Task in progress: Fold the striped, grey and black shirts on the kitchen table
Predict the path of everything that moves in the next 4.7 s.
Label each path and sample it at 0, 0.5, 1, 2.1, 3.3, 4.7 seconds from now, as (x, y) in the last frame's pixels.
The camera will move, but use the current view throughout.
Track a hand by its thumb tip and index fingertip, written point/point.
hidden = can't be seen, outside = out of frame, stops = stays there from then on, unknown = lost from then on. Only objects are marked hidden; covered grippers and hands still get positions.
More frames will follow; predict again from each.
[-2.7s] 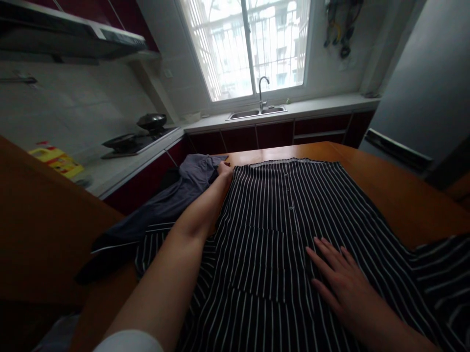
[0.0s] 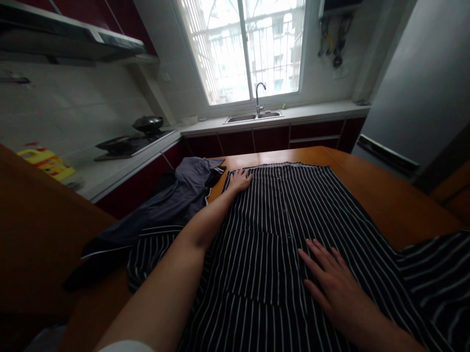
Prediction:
left hand: (252, 174)/(247, 170) (248, 176)/(240, 173) (247, 194)/(239, 185) (211, 247)/(208, 233) (245, 273)/(245, 246) (238, 262)/(236, 238)
right hand: (308, 279)/(297, 253) (307, 278)/(296, 252) (307, 278)/(296, 252) (306, 272)/(298, 249) (228, 208)/(223, 198) (223, 221)/(218, 207)

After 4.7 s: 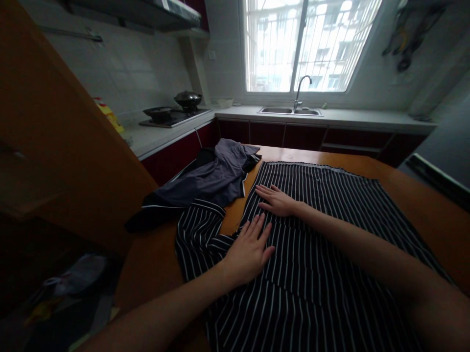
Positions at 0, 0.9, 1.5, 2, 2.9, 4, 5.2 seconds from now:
left hand: (274, 247)/(272, 225) (272, 245)/(268, 224) (243, 218)/(245, 214) (255, 220)/(253, 218) (264, 238)/(266, 224) (284, 257)/(281, 231) (279, 253)/(278, 230)
right hand: (259, 205)/(253, 191) (260, 196)/(262, 187) (259, 212)/(262, 197) (258, 212)/(261, 197) (258, 220)/(252, 205) (262, 178)/(263, 170) (295, 204)/(288, 187)

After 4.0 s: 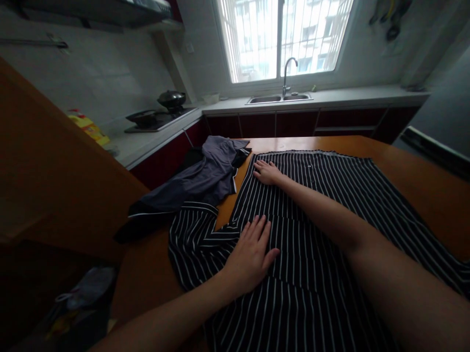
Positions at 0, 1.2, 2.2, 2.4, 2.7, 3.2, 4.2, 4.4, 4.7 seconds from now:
left hand: (277, 250)/(274, 224) (273, 246)/(271, 223) (272, 246)/(272, 222) (271, 244)/(271, 222) (271, 243)/(270, 222) (281, 257)/(285, 232) outside outside outside
right hand: (253, 172)/(253, 164) (286, 195)/(277, 178) (342, 178)/(338, 170) (343, 196)/(338, 182) (369, 185)/(371, 170) (361, 231)/(351, 210) outside outside outside

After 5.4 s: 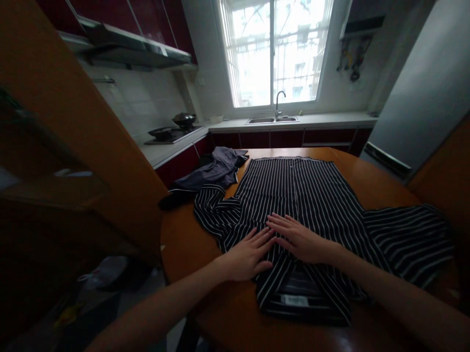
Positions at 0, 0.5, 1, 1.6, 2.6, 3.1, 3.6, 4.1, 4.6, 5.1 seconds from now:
left hand: (272, 266)/(279, 239) (252, 231)/(258, 228) (205, 197)/(198, 197) (271, 209)/(285, 202) (236, 193)/(239, 193) (234, 194)/(239, 192) (241, 194)/(244, 194) (241, 196)/(241, 199) (242, 198)/(244, 190) (223, 243)/(233, 243)
right hand: (276, 242)/(264, 226) (273, 252)/(262, 234) (276, 240)/(266, 228) (289, 207)/(282, 205) (279, 208)/(281, 201) (290, 183)/(291, 176) (292, 198)/(295, 189) (289, 190)/(292, 181) (287, 185)/(287, 179) (289, 191)/(290, 185)

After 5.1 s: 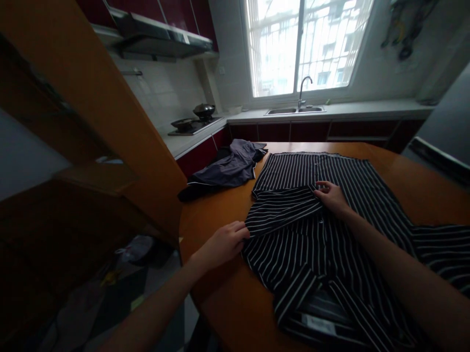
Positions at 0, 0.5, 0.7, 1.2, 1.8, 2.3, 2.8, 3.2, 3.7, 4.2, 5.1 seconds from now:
left hand: (239, 241)/(250, 243) (255, 190)/(259, 190) (273, 201)/(276, 192) (264, 198)/(261, 190) (256, 188)/(256, 195) (254, 189)/(253, 193) (275, 212)/(275, 198) (281, 222)/(286, 208) (270, 253)/(284, 234) (283, 193)/(284, 187) (280, 195)/(282, 185)
right hand: (314, 192)/(314, 184) (315, 192)/(312, 184) (314, 193)/(311, 185) (313, 193)/(310, 186) (312, 191)/(310, 183) (312, 190)/(313, 183) (313, 192)/(311, 184) (298, 199)/(292, 190) (290, 212)/(287, 195) (289, 212)/(287, 196) (324, 185)/(321, 176)

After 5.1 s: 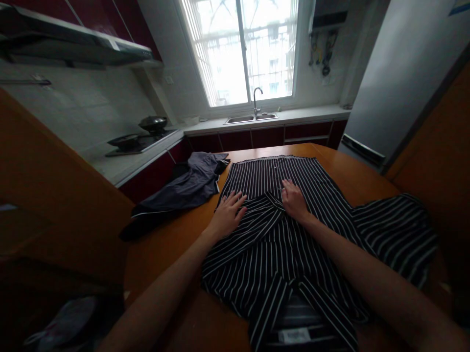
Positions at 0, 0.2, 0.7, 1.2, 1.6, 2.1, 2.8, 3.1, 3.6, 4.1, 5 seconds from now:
left hand: (245, 208)/(246, 197) (256, 222)/(257, 208) (256, 222)/(258, 208) (236, 275)/(248, 250) (256, 302)/(270, 263) (236, 206)/(241, 197) (245, 222)/(244, 208) (253, 232)/(255, 213) (253, 231)/(253, 212) (252, 231)/(254, 212) (242, 217)/(238, 206)
right hand: (284, 189)/(280, 181) (278, 192)/(273, 181) (260, 219)/(256, 205) (260, 218)/(257, 205) (260, 218)/(257, 205) (260, 218)/(257, 205) (260, 218)/(257, 204) (259, 218)/(256, 204) (260, 214)/(257, 202) (253, 228)/(247, 212) (254, 228)/(248, 212)

